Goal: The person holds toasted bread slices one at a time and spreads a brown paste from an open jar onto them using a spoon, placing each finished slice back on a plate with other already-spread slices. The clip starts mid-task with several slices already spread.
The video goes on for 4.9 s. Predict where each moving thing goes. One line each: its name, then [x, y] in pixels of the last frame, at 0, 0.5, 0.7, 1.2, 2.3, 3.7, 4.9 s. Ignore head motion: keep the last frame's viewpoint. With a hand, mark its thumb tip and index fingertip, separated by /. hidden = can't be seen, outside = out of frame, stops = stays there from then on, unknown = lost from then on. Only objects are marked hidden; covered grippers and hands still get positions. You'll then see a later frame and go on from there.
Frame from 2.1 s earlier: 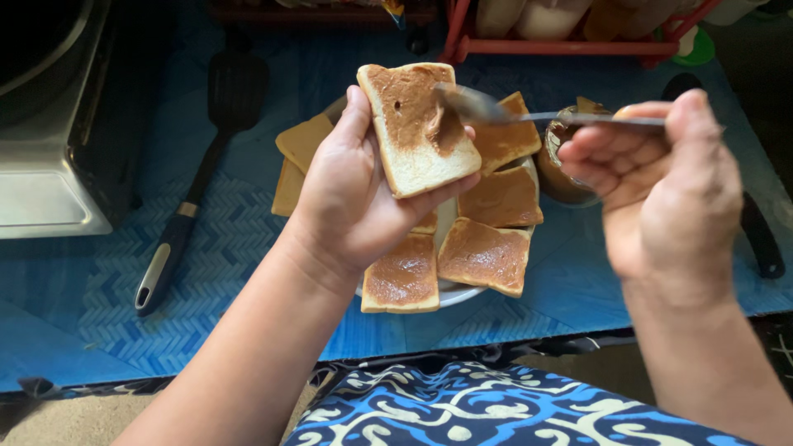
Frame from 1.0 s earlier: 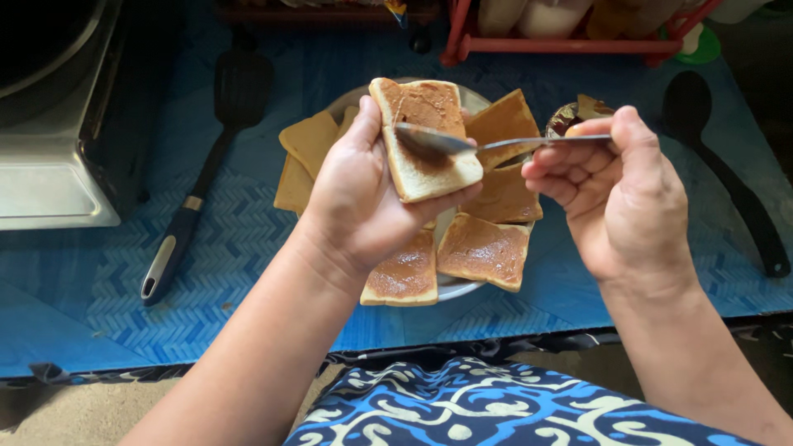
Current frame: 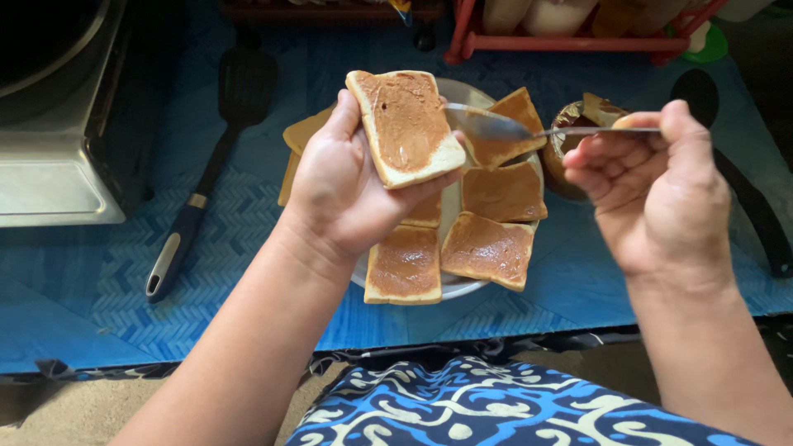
metal spoon: [555, 131] [541, 157] [543, 163] [549, 128] [533, 133] [538, 160] [555, 133]
toast slice with brown spread: [406, 126] [418, 135] [405, 133] [395, 136] [401, 124] [373, 109] [361, 102]
left hand: [343, 91]/[422, 80] [347, 92]/[409, 80] [338, 90]/[398, 81] [337, 116]/[404, 104] [339, 90]/[415, 79] [304, 76]/[384, 56] [293, 75]/[373, 50]
right hand: [678, 110]/[626, 140] [683, 131]/[628, 158] [678, 134]/[620, 158] [699, 113]/[630, 150] [673, 117]/[607, 143] [650, 138]/[615, 156] [670, 138]/[629, 151]

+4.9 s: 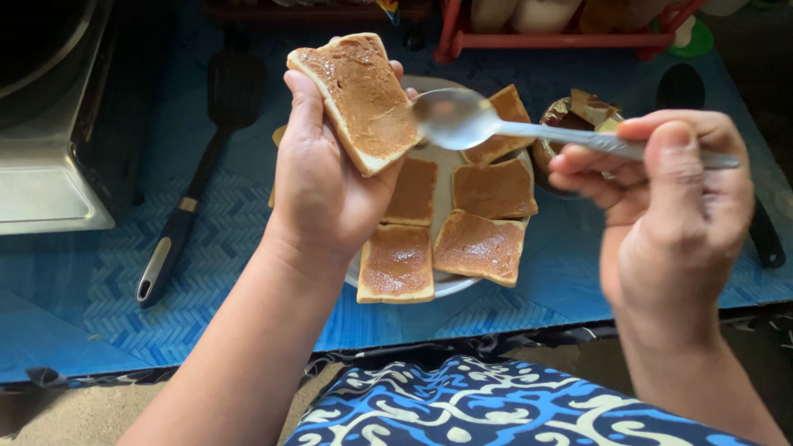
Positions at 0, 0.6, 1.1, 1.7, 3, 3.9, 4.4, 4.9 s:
metal spoon: [551, 133] [564, 137] [534, 136] [573, 74] [531, 157] [553, 148] [560, 147] [587, 124]
toast slice with brown spread: [357, 103] [361, 106] [403, 123] [453, 166] [419, 132] [407, 121] stops
left hand: [288, 76]/[368, 50] [290, 77]/[365, 52] [341, 90]/[412, 73] [407, 118]/[484, 125] [364, 95]/[441, 91] [352, 84]/[427, 76] stops
right hand: [666, 137]/[626, 151] [671, 126]/[631, 148] [677, 134]/[641, 150] [723, 63]/[667, 86] [681, 126]/[620, 153] [700, 120]/[648, 149] [707, 118]/[662, 148] [754, 123]/[698, 137]

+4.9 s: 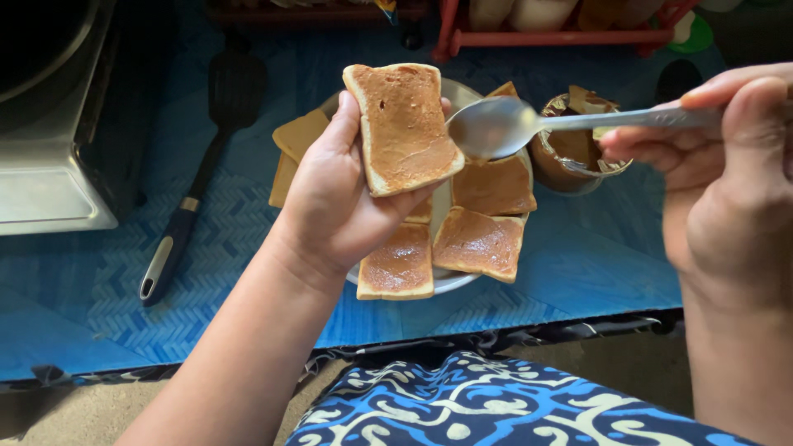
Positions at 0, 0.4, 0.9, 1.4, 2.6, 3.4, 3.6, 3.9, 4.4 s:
metal spoon: [582, 121] [588, 109] [545, 114] [626, 42] [585, 122] [552, 138] [551, 162] [566, 140] [495, 190]
toast slice with brown spread: [403, 128] [423, 143] [454, 167] [446, 157] [428, 143] [427, 147] [405, 134] [384, 122] [368, 125]
left hand: [345, 88]/[420, 79] [369, 108]/[441, 103] [405, 121]/[477, 121] [400, 120]/[471, 121] [384, 115]/[435, 103] [379, 127]/[422, 109] [357, 116]/[405, 97] [325, 108]/[386, 82] [310, 108]/[374, 80]
right hand: [749, 118]/[694, 133] [759, 103]/[696, 119] [720, 81]/[662, 110] outside/[726, 71] [669, 105]/[637, 137] [657, 141]/[629, 148] [666, 143]/[629, 157] [751, 130]/[683, 159] [658, 174]/[589, 189]

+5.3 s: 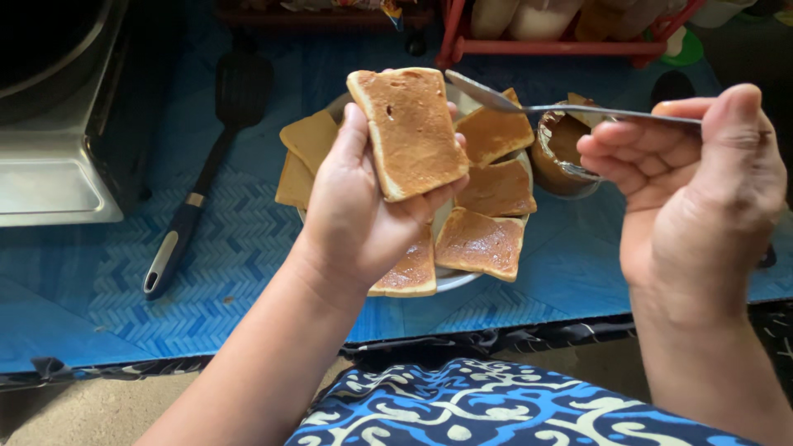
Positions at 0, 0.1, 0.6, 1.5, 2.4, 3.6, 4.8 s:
metal spoon: [564, 108] [556, 118] [563, 110] [516, 191] [530, 164] [578, 65] [554, 79]
toast slice with brown spread: [409, 131] [413, 130] [415, 136] [393, 123] [364, 125] [231, 172] [238, 136]
left hand: [350, 105]/[420, 89] [357, 104]/[423, 89] [360, 107]/[425, 93] [339, 100]/[402, 83] [313, 98]/[375, 78] [181, 150]/[237, 129] [193, 104]/[246, 96]
right hand: [748, 117]/[671, 137] [734, 123]/[658, 147] [731, 122]/[658, 142] [690, 163]/[623, 193] [693, 155]/[643, 170] [682, 99]/[648, 99] [645, 113]/[613, 103]

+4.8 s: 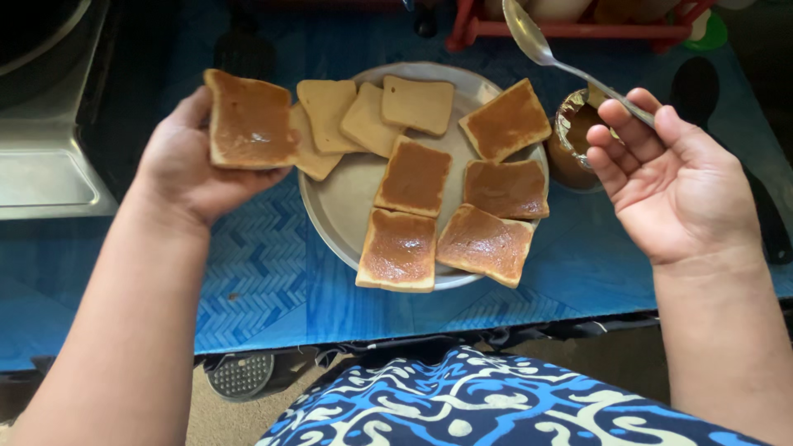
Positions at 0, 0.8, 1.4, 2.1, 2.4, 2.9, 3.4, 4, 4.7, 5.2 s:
metal spoon: [575, 72] [586, 69] [601, 68] [669, 62] [671, 60] [731, 91] [660, 132] [657, 141] [661, 163] [732, 116]
toast slice with brown spread: [252, 121] [343, 198] [336, 198] stops
pale toast slice: [312, 151] [312, 151] [312, 151] [309, 134] [317, 108] [318, 103] [297, 71] [280, 75] [315, 54] [398, 73]
left hand: [207, 88]/[260, 81] [310, 153]/[331, 165] [292, 157]/[304, 166] [320, 103]/[305, 92] [328, 78]/[313, 63] [310, 93]/[303, 84] [280, 49]/[270, 44] [232, 54]/[255, 48] [238, 34]/[286, 41] [296, 53]/[382, 49]
right hand: [669, 110]/[636, 99] [686, 113]/[653, 100] [699, 111]/[666, 101] [770, 114]/[736, 115] [775, 109]/[739, 108] outside [704, 120]/[686, 124] [735, 128]/[701, 136] [755, 164]/[711, 168] outside

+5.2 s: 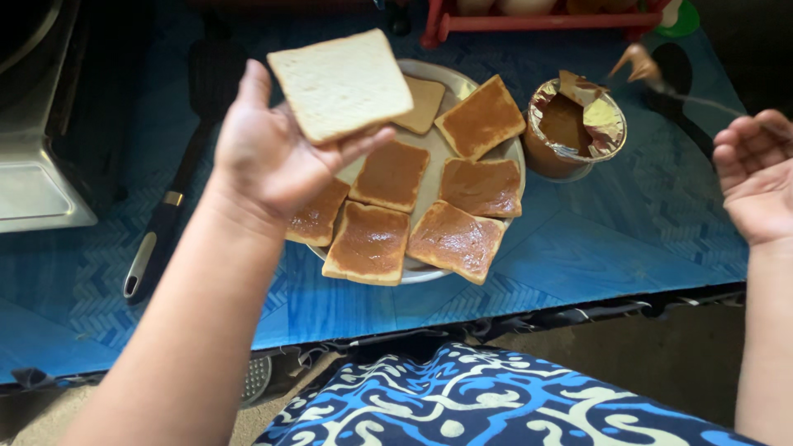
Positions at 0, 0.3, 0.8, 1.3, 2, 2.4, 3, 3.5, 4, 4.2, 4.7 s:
metal spoon: [694, 99] [725, 76] [562, 144] [542, 142] [568, 128] [573, 87] [515, 149] [497, 163] [508, 174] [519, 141] [501, 157]
pale toast slice: [339, 85] [406, 113] [468, 149] [447, 158] [428, 133] [395, 131] [418, 154] [415, 157] [403, 148] [417, 150] [430, 167]
left hand: [250, 64]/[340, 54] [335, 84]/[410, 84] [388, 107]/[478, 108] [356, 109]/[463, 110] [331, 95]/[440, 84] [307, 94]/[406, 68] [345, 114]/[416, 95] [344, 120]/[416, 104] [327, 112]/[404, 93] [337, 114]/[418, 96] [351, 117]/[445, 122]
right hand: outside/[762, 138] outside/[779, 126] [652, 114]/[617, 146] [605, 134]/[585, 147] [610, 139]/[597, 143] [745, 99]/[661, 117] [659, 147]/[584, 156] [644, 154]/[570, 167] [651, 162]/[580, 172] [662, 137]/[591, 145] [644, 122]/[583, 152]

